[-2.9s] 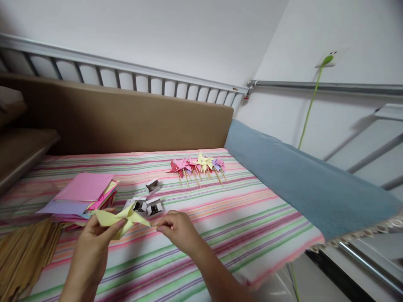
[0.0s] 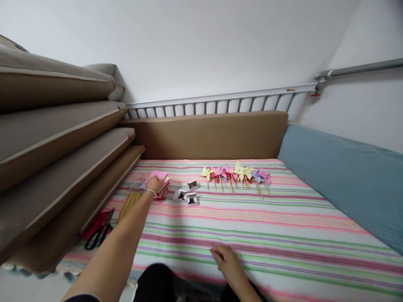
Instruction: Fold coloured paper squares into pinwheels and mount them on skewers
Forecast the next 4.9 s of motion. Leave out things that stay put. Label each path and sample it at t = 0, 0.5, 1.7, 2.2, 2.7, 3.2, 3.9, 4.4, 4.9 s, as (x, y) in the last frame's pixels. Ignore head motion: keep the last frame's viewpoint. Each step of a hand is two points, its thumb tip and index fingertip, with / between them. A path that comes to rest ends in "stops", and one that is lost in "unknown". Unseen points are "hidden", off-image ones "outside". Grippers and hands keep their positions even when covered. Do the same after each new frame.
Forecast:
pink pinwheel paper square: (159, 175) (157, 176) (201, 236) (190, 246) (187, 239) (186, 245) (197, 231) (185, 250) (187, 250)
left hand: (166, 178)/(161, 183) (160, 179)/(158, 179) (173, 252)/(173, 236) (164, 254)/(178, 247) (180, 249)/(182, 242) (179, 253)/(180, 246) (178, 258)/(184, 260) (177, 262)/(176, 262) (176, 268)/(175, 268)
right hand: (213, 250)/(210, 252) (214, 251)/(210, 252) (204, 250)/(204, 240) (192, 267)/(191, 247) (201, 262)/(203, 237) (202, 297)/(187, 283) (204, 259)/(201, 257) (197, 283)/(189, 280) (195, 288)/(189, 287)

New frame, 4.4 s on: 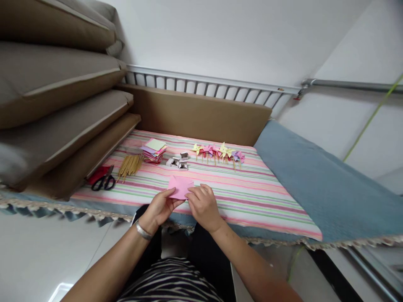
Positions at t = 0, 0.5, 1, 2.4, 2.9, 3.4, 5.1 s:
pink pinwheel paper square: (181, 187) (184, 186) (185, 186) (189, 189) (187, 186) (184, 186) (192, 193)
left hand: (177, 189)/(177, 189) (178, 190)/(178, 189) (184, 193)/(186, 192) (190, 191)/(187, 180) (187, 188)/(185, 188) (184, 186)/(181, 187) (189, 193)/(189, 194)
right hand: (190, 198)/(185, 197) (190, 197)/(186, 197) (186, 195)/(188, 194) (191, 189)/(193, 172) (193, 187)/(199, 174) (193, 203)/(188, 201) (193, 189)/(197, 178)

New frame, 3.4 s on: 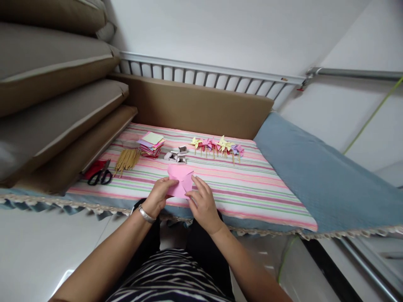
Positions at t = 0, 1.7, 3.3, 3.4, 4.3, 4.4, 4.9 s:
pink pinwheel paper square: (181, 180) (189, 187) (181, 189) (181, 190) (187, 197) (187, 197) (185, 190)
left hand: (181, 181)/(178, 181) (186, 188)/(185, 188) (186, 190)/(183, 191) unknown
right hand: (190, 197)/(185, 195) (190, 183)/(194, 172) (186, 191)/(185, 192) (186, 191)/(186, 192) (189, 195)/(183, 185) (189, 195)/(184, 186) (186, 187)/(187, 177)

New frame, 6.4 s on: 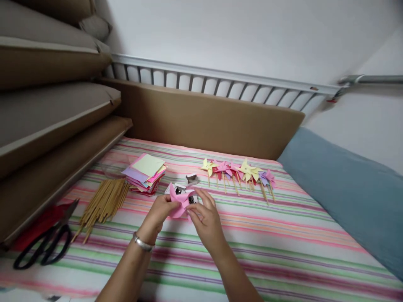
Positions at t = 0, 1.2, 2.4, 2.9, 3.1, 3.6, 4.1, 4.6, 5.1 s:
pink pinwheel paper square: (180, 201) (184, 203) (162, 187) (163, 188) (164, 188) (170, 191) stops
small metal thumbtack: hidden hidden hidden hidden hidden (191, 225) (191, 221) (192, 223) (195, 217)
left hand: (183, 205)/(183, 203) (190, 205)/(191, 204) (164, 187)/(162, 185) (166, 188)/(164, 187) (166, 188)/(164, 187) (173, 191)/(172, 189) (175, 192)/(173, 190) stops
right hand: (191, 210)/(187, 210) (192, 204)/(191, 194) (191, 200)/(190, 199) (194, 197)/(192, 200) (198, 203)/(196, 205) (203, 221)/(199, 221) (196, 221)/(192, 223) (194, 223)/(190, 220) (199, 216)/(194, 215)

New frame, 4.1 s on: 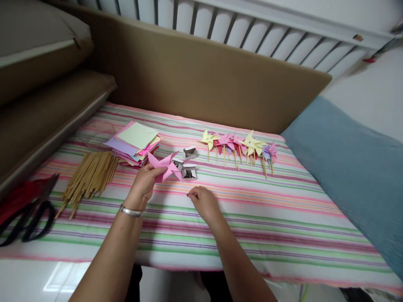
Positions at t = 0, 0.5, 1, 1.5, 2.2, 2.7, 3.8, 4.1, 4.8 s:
pink pinwheel paper square: (166, 167) (166, 167) (167, 168) (167, 168) (171, 170) (171, 169) (173, 171) (178, 174) (187, 181)
small metal thumbtack: (188, 195) (188, 196) (191, 190) (191, 192) hidden hidden hidden (194, 184) hidden
left hand: (170, 168)/(167, 165) (170, 167)/(167, 165) (171, 168)/(169, 166) (171, 169)/(169, 167) (174, 170)/(170, 169) (174, 170)/(171, 170) (177, 172)/(173, 173) (182, 175)/(179, 173) (193, 181)/(193, 180)
right hand: (192, 195)/(189, 196) (190, 196)/(187, 193) (196, 190)/(190, 189) (194, 192)/(189, 191) (201, 188)/(198, 191) (201, 190)/(194, 189) (199, 189)/(194, 191) (197, 185)/(194, 186) (194, 184)/(191, 183)

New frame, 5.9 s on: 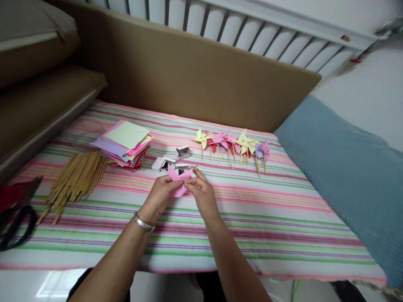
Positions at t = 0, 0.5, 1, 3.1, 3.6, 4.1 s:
pink pinwheel paper square: (180, 180) (180, 180) (180, 180) (174, 195) (142, 201) (168, 187)
left hand: (186, 181)/(186, 179) (186, 181)/(186, 179) (187, 182)/(187, 179) (171, 195)/(171, 191) (132, 202)/(148, 194) (171, 185)/(172, 184)

